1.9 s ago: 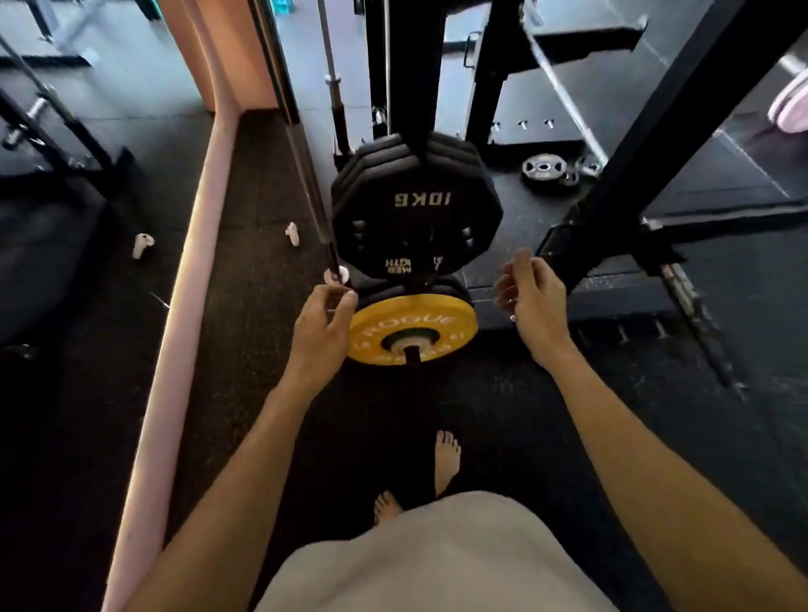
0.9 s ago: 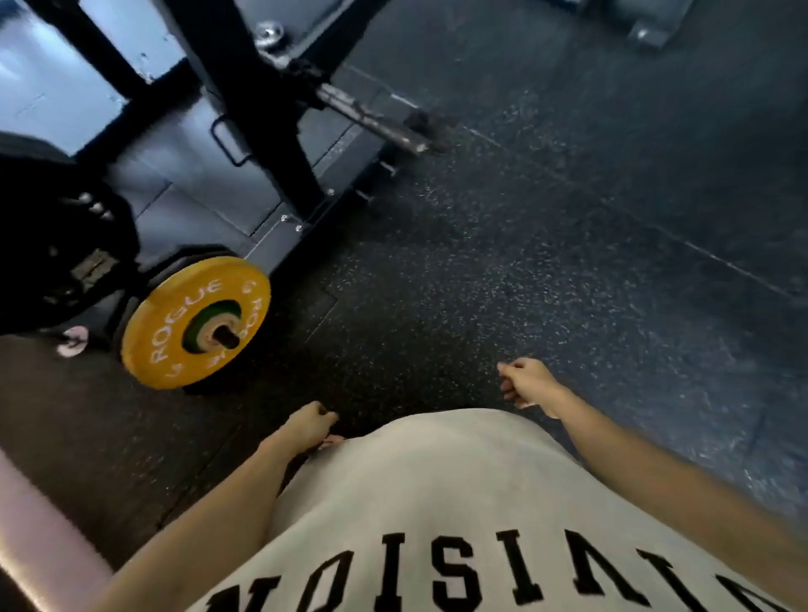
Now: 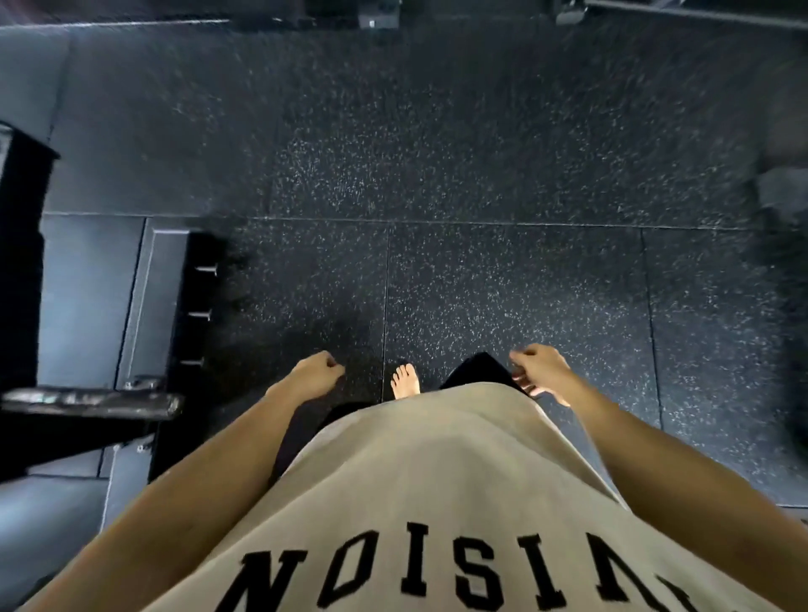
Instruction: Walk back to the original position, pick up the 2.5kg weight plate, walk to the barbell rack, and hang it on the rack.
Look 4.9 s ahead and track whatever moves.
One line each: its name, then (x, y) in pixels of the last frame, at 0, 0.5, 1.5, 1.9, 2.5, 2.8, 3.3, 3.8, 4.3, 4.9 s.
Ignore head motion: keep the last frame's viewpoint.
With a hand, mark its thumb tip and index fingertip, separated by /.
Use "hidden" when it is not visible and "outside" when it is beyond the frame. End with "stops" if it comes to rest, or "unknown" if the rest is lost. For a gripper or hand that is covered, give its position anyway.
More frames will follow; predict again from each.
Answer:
left hand: (343, 357)/(337, 363) (359, 185)/(355, 198) (182, 18)/(187, 38) (101, 9)/(112, 25) outside outside outside outside outside outside
right hand: (511, 348)/(514, 359) (508, 144)/(514, 153) outside outside outside outside outside outside outside outside

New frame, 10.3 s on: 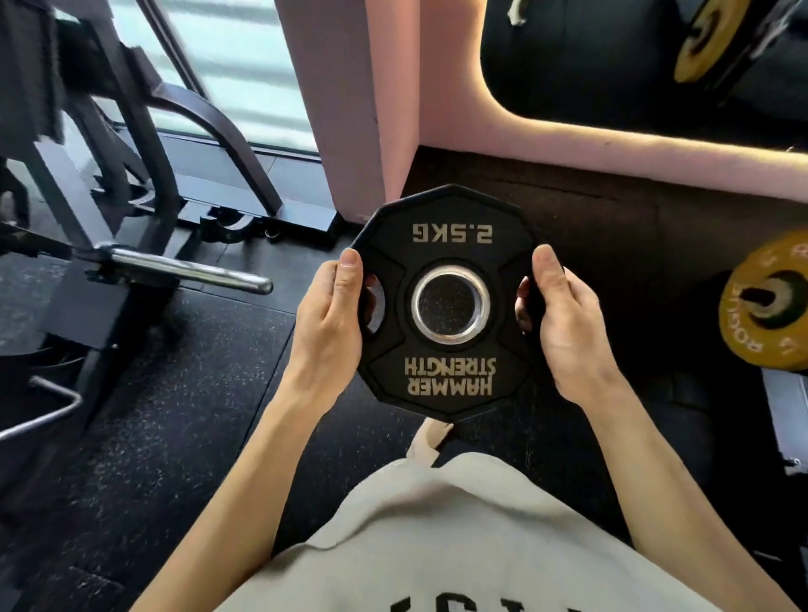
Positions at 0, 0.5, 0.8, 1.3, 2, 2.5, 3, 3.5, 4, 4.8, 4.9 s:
black 2.5kg Hammer Strength weight plate: (449, 304) (489, 98) (528, 23) outside outside outside hidden hidden hidden hidden hidden
left hand: (348, 253)/(367, 294) (427, 40)/(430, 95) outside/(480, 25) outside outside outside unknown
right hand: (544, 248)/(517, 298) (560, 52)/(541, 99) outside/(566, 35) outside/(718, 10) outside outside unknown

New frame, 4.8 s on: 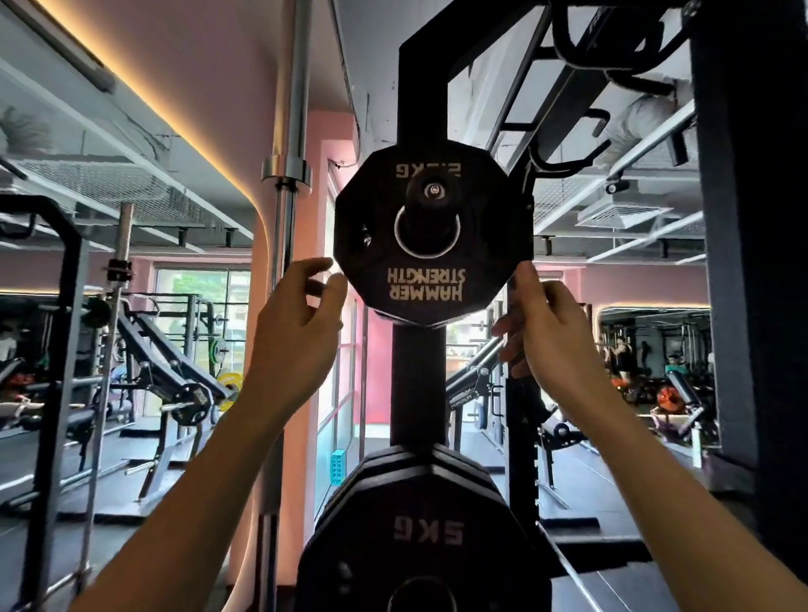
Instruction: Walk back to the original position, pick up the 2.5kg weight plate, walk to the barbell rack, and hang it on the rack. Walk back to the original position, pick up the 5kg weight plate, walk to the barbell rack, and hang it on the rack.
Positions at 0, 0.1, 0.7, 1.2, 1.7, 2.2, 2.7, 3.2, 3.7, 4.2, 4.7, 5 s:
left hand: (337, 270)/(337, 258) (330, 324)/(335, 321) outside unknown
right hand: (527, 261)/(509, 295) (534, 303)/(512, 339) outside unknown

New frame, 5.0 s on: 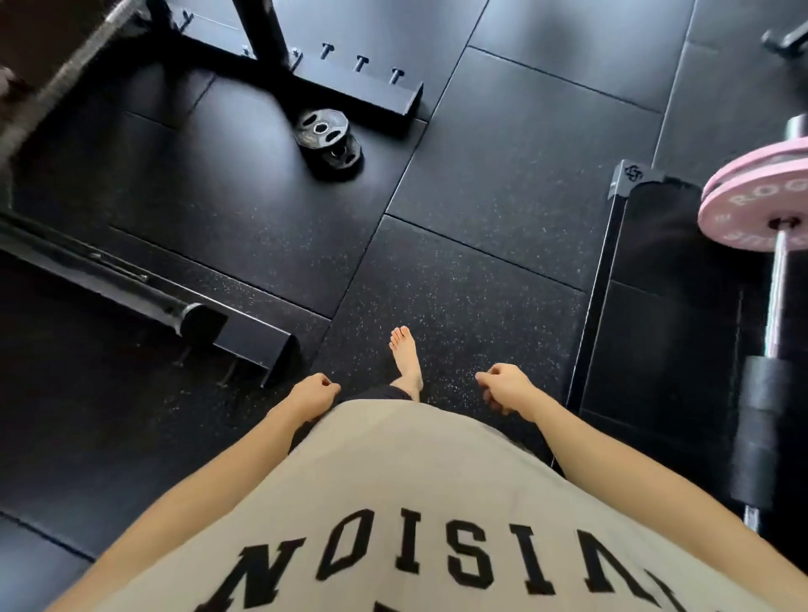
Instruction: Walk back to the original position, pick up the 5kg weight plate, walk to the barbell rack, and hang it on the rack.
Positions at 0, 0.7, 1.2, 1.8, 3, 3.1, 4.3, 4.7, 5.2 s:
black 5kg Hammer Strength weight plate: (322, 129) (322, 129) (322, 129) (322, 129) (318, 129) (315, 123) outside outside outside
left hand: (337, 385)/(330, 394) (330, 173)/(329, 183) (294, 100)/(296, 108) (264, 66)/(266, 74) (296, 129)/(290, 124) (293, 127)/(286, 127) outside outside outside
right hand: (479, 374)/(483, 386) (439, 141)/(448, 141) (382, 32)/(387, 37) (334, 60)/(335, 60) (334, 130)/(339, 138) (331, 117)/(336, 125) outside outside outside

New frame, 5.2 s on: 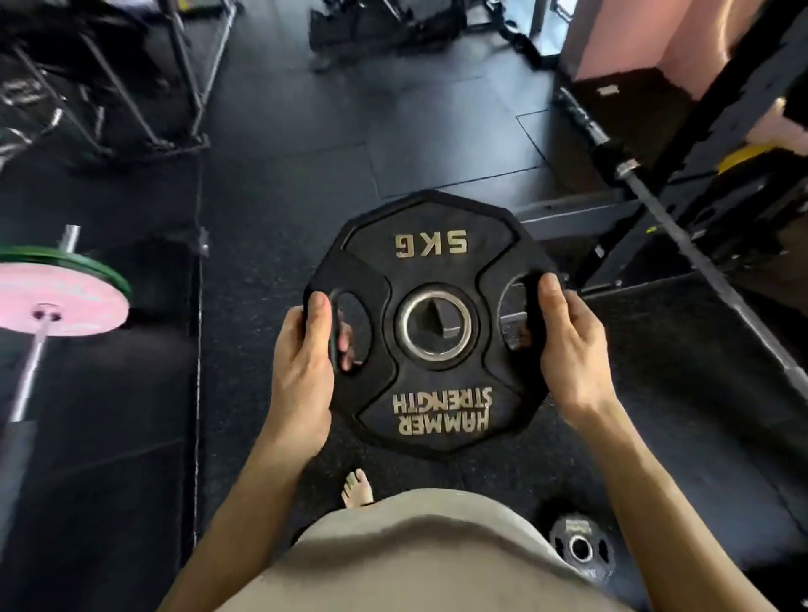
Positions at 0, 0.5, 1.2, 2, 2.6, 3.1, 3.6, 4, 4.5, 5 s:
black 5kg Hammer Strength weight plate: (434, 324) (205, 190) (250, 5) outside outside outside outside outside outside outside
left hand: (320, 289)/(345, 315) (106, 171)/(132, 196) outside/(207, 18) outside outside outside outside outside outside outside
right hand: (547, 272)/(526, 319) (294, 138)/(298, 176) outside/(308, 16) outside outside outside outside outside outside outside

